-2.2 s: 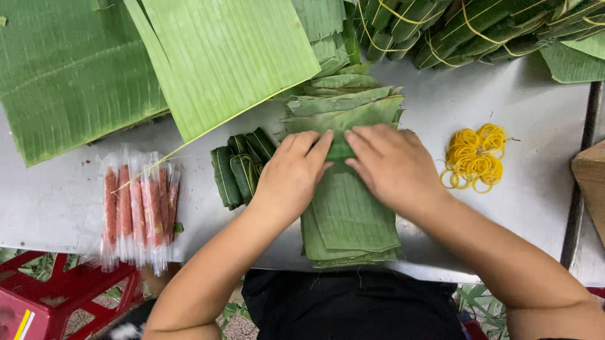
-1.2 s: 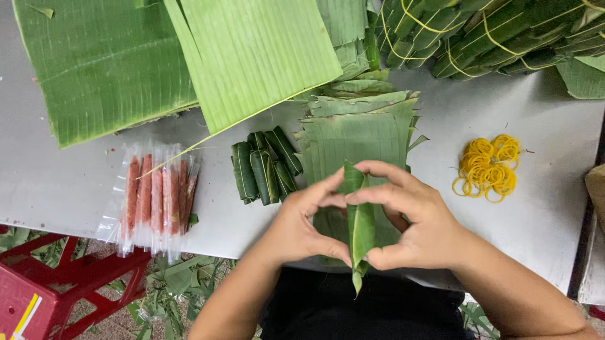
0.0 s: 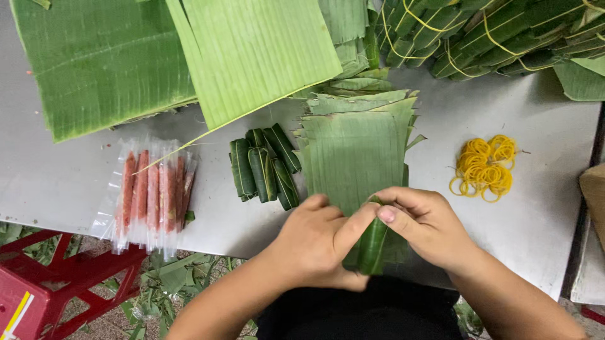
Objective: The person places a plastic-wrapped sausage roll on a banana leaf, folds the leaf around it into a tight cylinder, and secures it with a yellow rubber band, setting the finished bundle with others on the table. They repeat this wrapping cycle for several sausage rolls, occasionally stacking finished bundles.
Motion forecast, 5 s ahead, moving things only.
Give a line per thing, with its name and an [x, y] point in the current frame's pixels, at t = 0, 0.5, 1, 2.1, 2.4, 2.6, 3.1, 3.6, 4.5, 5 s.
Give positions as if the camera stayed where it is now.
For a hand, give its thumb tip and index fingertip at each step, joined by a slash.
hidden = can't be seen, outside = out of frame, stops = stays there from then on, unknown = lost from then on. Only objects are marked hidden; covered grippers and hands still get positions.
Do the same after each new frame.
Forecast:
rolled banana leaf bundle: [372, 239] [383, 244] [364, 234] [339, 214] [250, 179] [319, 227] [348, 211] [271, 245] [198, 189] [198, 189]
yellow rubber band: hidden hidden hidden [359, 221] [315, 231] [360, 224] [335, 208] hidden hidden hidden
light green banana leaf sheet: [255, 53] [255, 53] [255, 53] [255, 53] [255, 53] [255, 53] [255, 53] [255, 53] [382, 100] [317, 135]
left hand: [361, 276]/[375, 204] [388, 276]/[379, 207] [368, 274]/[355, 188] [342, 261]/[325, 165] [257, 216]/[284, 155] [344, 246]/[285, 188] [366, 248]/[329, 173] [273, 279]/[263, 197] [222, 163]/[229, 166] [324, 179]/[328, 166]
right hand: [382, 210]/[369, 202] [416, 204]/[406, 202] [494, 157]/[499, 156] [360, 264]/[369, 261] [369, 292]/[371, 272] [451, 237]/[385, 219] [364, 256]/[342, 210] [303, 169]/[292, 183] [414, 146]/[409, 156] [370, 195]/[361, 173]

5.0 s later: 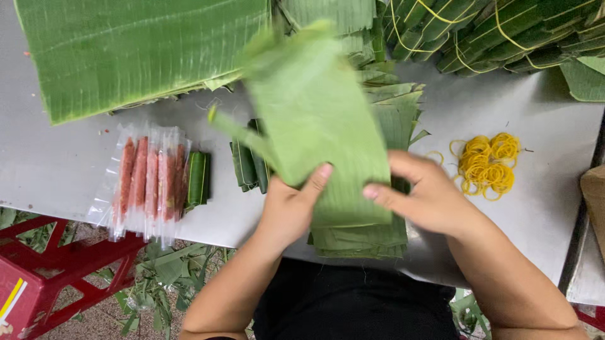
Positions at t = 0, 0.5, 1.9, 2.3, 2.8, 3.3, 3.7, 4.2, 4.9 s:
light green banana leaf sheet: [320, 127] [285, 142] [401, 203] [349, 227] [343, 214] [348, 170] [349, 171] [351, 174] [346, 162]
plastic-wrapped sausage roll: hidden hidden hidden hidden hidden hidden [157, 178] [349, 203] hidden
left hand: [324, 173]/[328, 161] [262, 144]/[278, 129] [358, 226]/[378, 221] [363, 199]/[374, 196] [298, 221]/[295, 196] [152, 175]/[132, 173] [202, 197]/[188, 182] [319, 197]/[323, 211] [339, 206]/[345, 189]
right hand: [370, 190]/[362, 168] [493, 196]/[478, 200] [436, 169]/[421, 157] [378, 243]/[363, 223] [371, 214]/[364, 199] [352, 215]/[334, 202] [342, 229]/[336, 191] [380, 202]/[384, 215] [364, 204]/[359, 188]

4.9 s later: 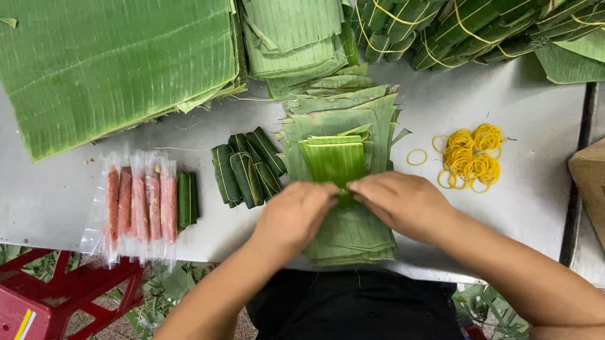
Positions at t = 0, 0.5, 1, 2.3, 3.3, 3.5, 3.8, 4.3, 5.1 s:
light green banana leaf sheet: [336, 165] [330, 157] [331, 187] [336, 176] hidden hidden hidden hidden hidden
rolled banana leaf bundle: hidden hidden [345, 230] [337, 191] [330, 156] [330, 143] [335, 166] [337, 187] [364, 234]
left hand: [333, 210]/[336, 192] [331, 202]/[328, 188] [326, 235]/[335, 219] [335, 197]/[336, 172] [327, 167]/[323, 146] [327, 163]/[325, 124] [345, 178]/[332, 139] [347, 201]/[344, 160] [348, 233]/[361, 198]
right hand: [358, 205]/[350, 190] [365, 194]/[344, 173] [356, 239]/[346, 202] [359, 212]/[355, 186] [344, 171]/[340, 149] [344, 163]/[341, 132] [358, 172]/[355, 129] [351, 228]/[341, 188] [356, 240]/[344, 218]

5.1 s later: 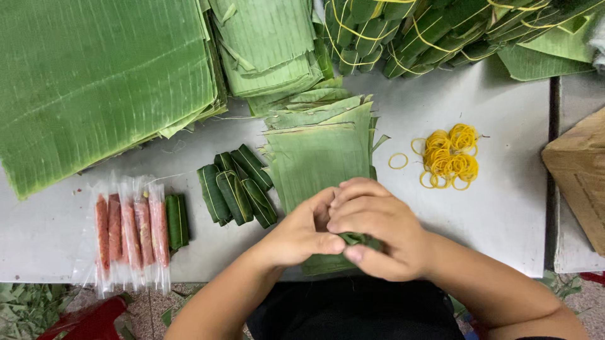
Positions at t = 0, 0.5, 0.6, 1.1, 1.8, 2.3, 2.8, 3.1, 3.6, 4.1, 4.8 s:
rolled banana leaf bundle: [355, 240] [345, 228] [352, 236] [362, 236] [336, 249] [318, 205] [312, 238] [325, 215] [321, 282] [193, 217] [193, 217]
yellow rubber band: [398, 161] [398, 161] [398, 161] [398, 161] [364, 198] [319, 213] [335, 218] [321, 217] [318, 281] hidden hidden
stack of tied leaf bundles: [439, 32] [439, 32] [439, 32] [439, 32] [439, 32] [439, 32] [439, 32] [439, 32] [439, 32] [439, 32] [424, 16]
left hand: [341, 240]/[351, 204] [344, 270]/[337, 188] [341, 269]/[349, 199] [363, 273]/[356, 196] [336, 292]/[336, 198] [325, 248]/[322, 173] [343, 258]/[289, 211] [347, 243]/[301, 179] [314, 319]/[322, 227] [289, 176]/[239, 100] unknown
right hand: [348, 246]/[334, 226] [354, 211]/[344, 189] [356, 207]/[344, 197] [383, 189]/[371, 184] [362, 203]/[356, 213] [337, 256]/[345, 246] [370, 214]/[341, 182] [346, 248]/[321, 219] [350, 231]/[341, 237] [426, 85]/[567, 4] [381, 42]/outside

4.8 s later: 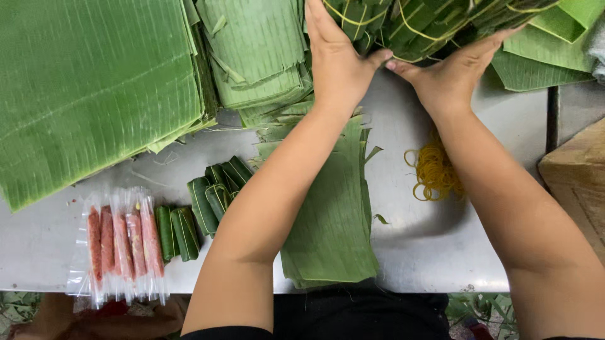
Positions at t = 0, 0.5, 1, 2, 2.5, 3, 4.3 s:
stack of tied leaf bundles: [421, 24] [413, 2] outside hidden hidden hidden hidden
large green banana leaf: [95, 87] [95, 87] [95, 87] [36, 56] [235, 130] [357, 120] [226, 116]

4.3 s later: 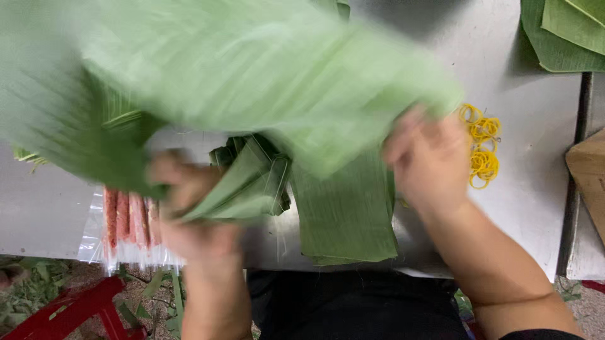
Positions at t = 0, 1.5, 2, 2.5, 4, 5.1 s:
large green banana leaf: [246, 90] [345, 245] [341, 177] [341, 176] [342, 163] [342, 178]
left hand: [159, 191]/[159, 174] [338, 254]/[335, 239] [164, 199]/[149, 195] [150, 198]/[131, 202] [339, 218]/[340, 198] [356, 244]/[353, 227]
right hand: [420, 109]/[415, 108] [372, 231]/[365, 213] [350, 233]/[329, 222] [345, 248]/[331, 223] [366, 216]/[357, 200] [383, 257]/[359, 201]

